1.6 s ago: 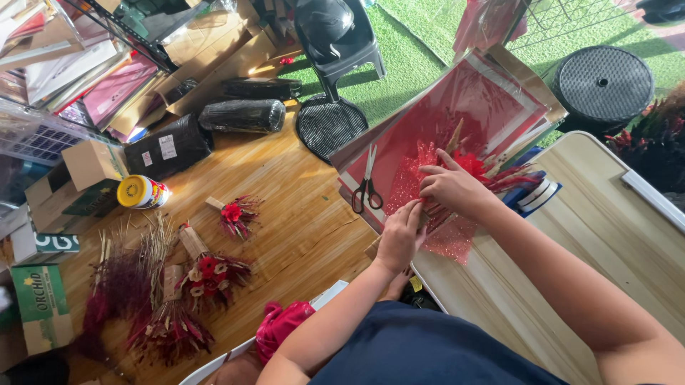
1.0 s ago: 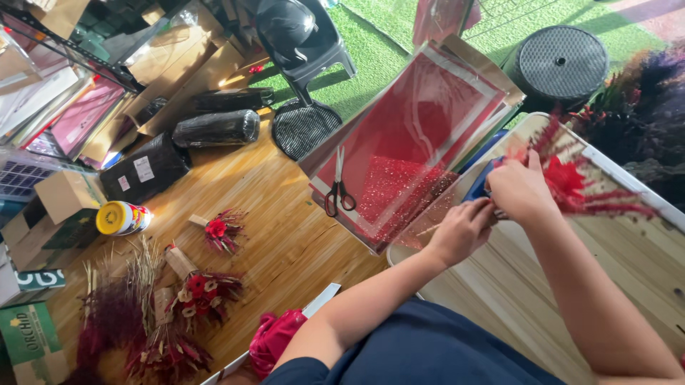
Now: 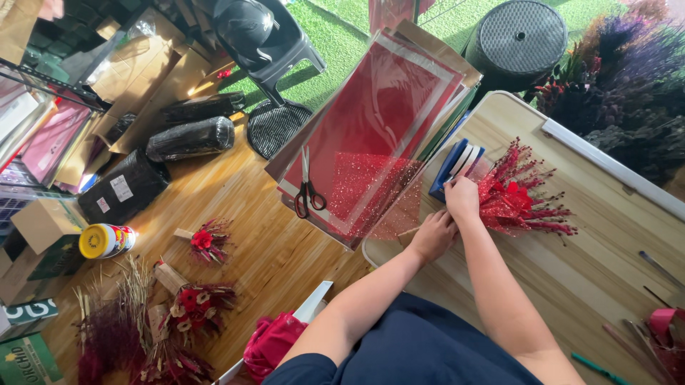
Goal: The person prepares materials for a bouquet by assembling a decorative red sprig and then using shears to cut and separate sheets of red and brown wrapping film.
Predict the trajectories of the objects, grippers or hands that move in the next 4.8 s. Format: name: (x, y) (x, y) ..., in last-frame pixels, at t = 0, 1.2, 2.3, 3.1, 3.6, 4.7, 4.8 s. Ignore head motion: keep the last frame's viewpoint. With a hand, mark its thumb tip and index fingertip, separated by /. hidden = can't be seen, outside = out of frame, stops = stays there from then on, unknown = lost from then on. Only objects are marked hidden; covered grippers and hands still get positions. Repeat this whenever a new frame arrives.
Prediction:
red dried-flower bouquet with tulle: (501, 203) (510, 211) (515, 198) (515, 221) (485, 176) (347, 155) (345, 154)
left hand: (465, 236)/(464, 224) (468, 233)/(476, 214) (470, 232)/(477, 205) (459, 258)/(465, 233) (441, 215)/(447, 188) (336, 222)/(317, 191) (337, 220)/(319, 192)
right hand: (443, 185)/(447, 188) (466, 237)/(469, 245) (461, 219)/(461, 221) (433, 203)/(437, 188) (439, 206)/(441, 202) (336, 217)/(337, 210) (333, 218)/(334, 211)

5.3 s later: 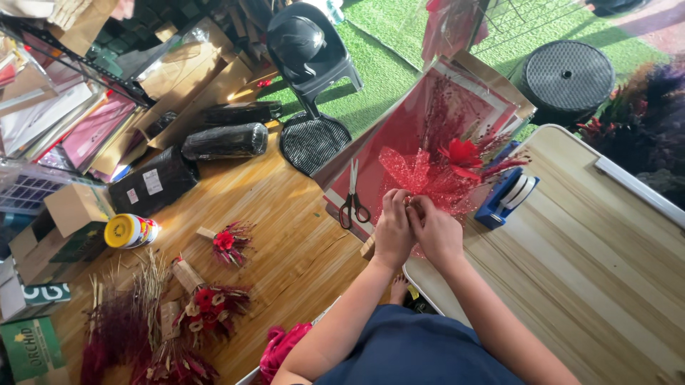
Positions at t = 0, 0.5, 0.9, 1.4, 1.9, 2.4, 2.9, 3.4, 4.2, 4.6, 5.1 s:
red dried-flower bouquet with tulle: (444, 176) (453, 180) (432, 181) (425, 186) (437, 190) (444, 196) (436, 183) (586, 260) (575, 269) stops
piece of red glitter tulle: (426, 219) (426, 219) (426, 219) (426, 219) (426, 219) (426, 219) (426, 219) (426, 219) (428, 214) (399, 245) (411, 243)
left hand: (412, 218)/(410, 197) (415, 216)/(412, 199) (400, 228)/(399, 201) (394, 227)/(387, 202) (394, 241)/(392, 202) (406, 243)/(390, 206) (411, 239)/(380, 200) (544, 304)/(539, 248) (392, 284)/(387, 267) (394, 261)/(406, 253) (416, 240)/(401, 240)
right hand: (410, 216)/(416, 208) (411, 209)/(413, 203) (400, 230)/(401, 212) (396, 225)/(394, 208) (400, 218)/(398, 216) (402, 223)/(404, 231) (396, 216)/(393, 207) (485, 334)/(477, 314) (437, 267)/(435, 243) (411, 271)/(406, 266) (431, 248)/(430, 241)

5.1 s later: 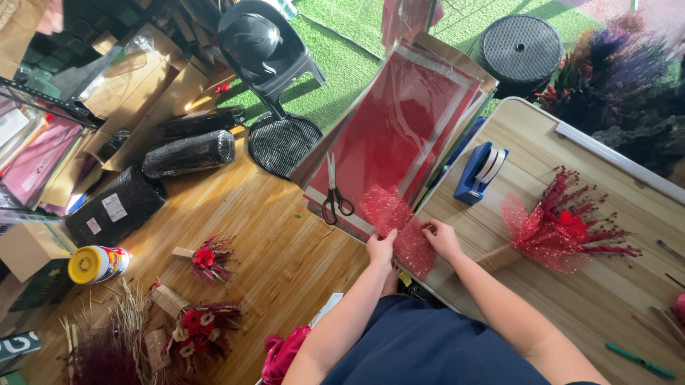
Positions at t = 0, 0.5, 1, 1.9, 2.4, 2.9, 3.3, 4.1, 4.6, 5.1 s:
red dried-flower bouquet with tulle: (550, 233) (550, 233) (550, 233) (550, 233) (550, 233) (554, 230) (547, 226) (544, 225) (545, 224) (550, 219)
piece of red glitter tulle: (398, 229) (469, 203) (645, 280) (673, 288) (606, 284) (572, 296) (583, 255) (590, 241) (589, 237) (595, 231)
left hand: (402, 225)/(387, 228) (445, 214)/(434, 214) (590, 289)/(583, 291) (588, 288)/(589, 292) (536, 307)/(534, 294) (530, 289)/(528, 288) (526, 261)/(529, 256) (528, 257)/(538, 243) (510, 267)/(537, 249) (506, 267)/(543, 249)
right hand: (418, 231)/(415, 224) (467, 263)/(466, 244) (593, 281)/(587, 288) (593, 275)/(582, 287) (547, 277)/(541, 274) (554, 275)/(532, 254) (556, 233)/(542, 221) (532, 252)/(522, 246) (527, 250)/(523, 250) (529, 248)/(530, 247)

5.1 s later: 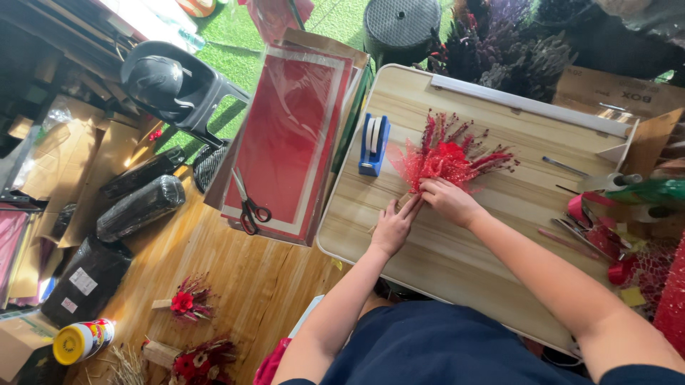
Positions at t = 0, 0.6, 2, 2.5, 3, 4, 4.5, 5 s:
red dried-flower bouquet with tulle: (441, 169) (431, 177) (433, 168) (428, 167) (432, 165) (432, 158) (437, 169) (432, 167)
piece of red glitter tulle: (446, 171) (437, 188) (433, 180) (427, 175) (431, 174) (427, 166) (434, 174) (432, 174)
left hand: (408, 226)/(429, 199) (403, 237)/(404, 228) (393, 221)/(416, 198) (392, 222)/(413, 197) (397, 218)/(409, 193) (396, 217)/(414, 191) (398, 239)/(419, 209) (394, 242)/(417, 209)
right hand: (423, 202)/(424, 201) (344, 170)/(394, 156) (417, 217)/(413, 220) (420, 214)/(417, 215) (423, 212)/(422, 214) (411, 197)/(411, 198) (387, 191)/(388, 189) (361, 178)/(363, 171)

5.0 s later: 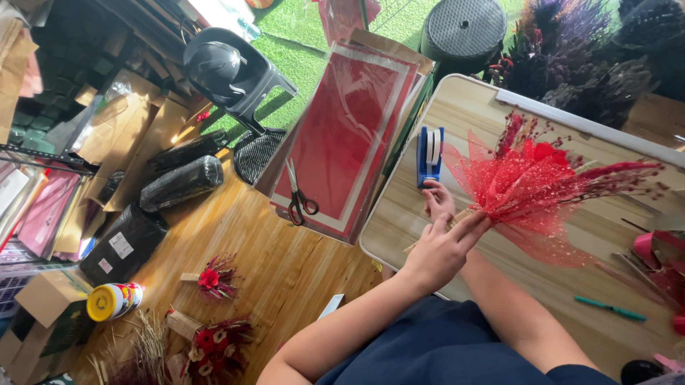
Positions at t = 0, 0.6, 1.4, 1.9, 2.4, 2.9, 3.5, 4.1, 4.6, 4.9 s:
red dried-flower bouquet with tulle: (516, 184) (490, 167) (513, 179) (526, 189) (517, 197) (519, 208) (500, 208) stops
piece of red glitter tulle: (512, 190) (488, 173) (510, 190) (526, 204) (521, 211) (525, 219) (507, 221) (510, 226) stops
black-handled scissors: (296, 195) (296, 195) (296, 195) (296, 195) (296, 195) (296, 195) (296, 195) (296, 196) (272, 218) (265, 224)
red wrapping film pack with white border: (344, 136) (344, 136) (344, 136) (344, 136) (344, 136) (344, 136) (344, 136) (337, 132) (328, 126) (334, 119)
left hand: (459, 254)/(491, 225) (434, 224)/(465, 199) (465, 236)/(480, 199) (486, 234)/(483, 213) (485, 253)/(474, 218) (494, 268)/(476, 233) (469, 259)/(454, 239) (311, 209)/(294, 207) (276, 214)/(277, 213) (280, 213)/(282, 220)
right hand: (420, 184)/(423, 177) (459, 218)/(457, 216) (491, 227)/(488, 222) (485, 226)/(489, 225) (472, 221)/(476, 221) (467, 230)/(480, 235) (441, 242)/(436, 232) (345, 248)/(333, 215) (368, 203)/(356, 198) (382, 176)/(379, 174)

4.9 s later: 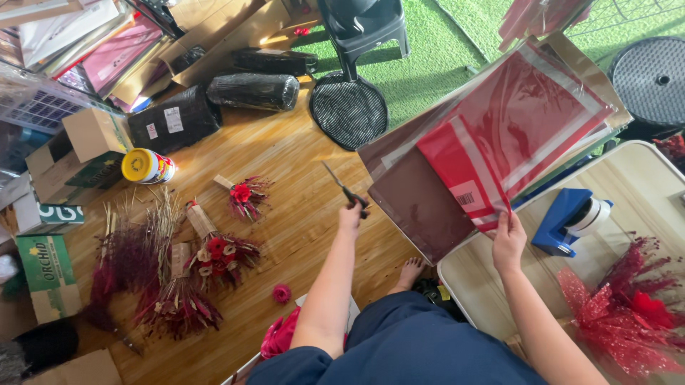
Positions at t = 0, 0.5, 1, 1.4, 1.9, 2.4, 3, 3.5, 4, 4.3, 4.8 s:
black-handled scissors: (347, 191) (316, 153) (220, 73) (296, 87) (364, 230) (368, 212) (409, 191) (367, 169) (398, 145) (382, 146) (389, 139)
red wrapping film pack with white border: (514, 134) (506, 143) (477, 176) (469, 237) stops
brown wrapping film in clear sleeve: (420, 205) (396, 181) (349, 143) (444, 128) (479, 175) (497, 168) (521, 167) (490, 160) (435, 161) (432, 168) (449, 187)
left hand: (372, 191)/(367, 197) (348, 158)/(337, 160) (305, 89)/(290, 81) (361, 91)/(357, 69) (388, 229)/(375, 227) (391, 223)/(370, 219) (433, 213)/(408, 217) (396, 174)/(380, 171) (440, 167)/(416, 160) (414, 159)/(393, 155) (424, 157)/(405, 152)
right hand: (507, 213)/(502, 208) (519, 228)/(520, 216) (418, 294)/(418, 249) (471, 201)/(433, 182) (480, 236)/(525, 220) (466, 275)/(475, 260) (507, 247)/(522, 228) (542, 257)/(528, 231) (457, 226)/(454, 212) (464, 236)/(459, 235) (469, 223)/(481, 216)

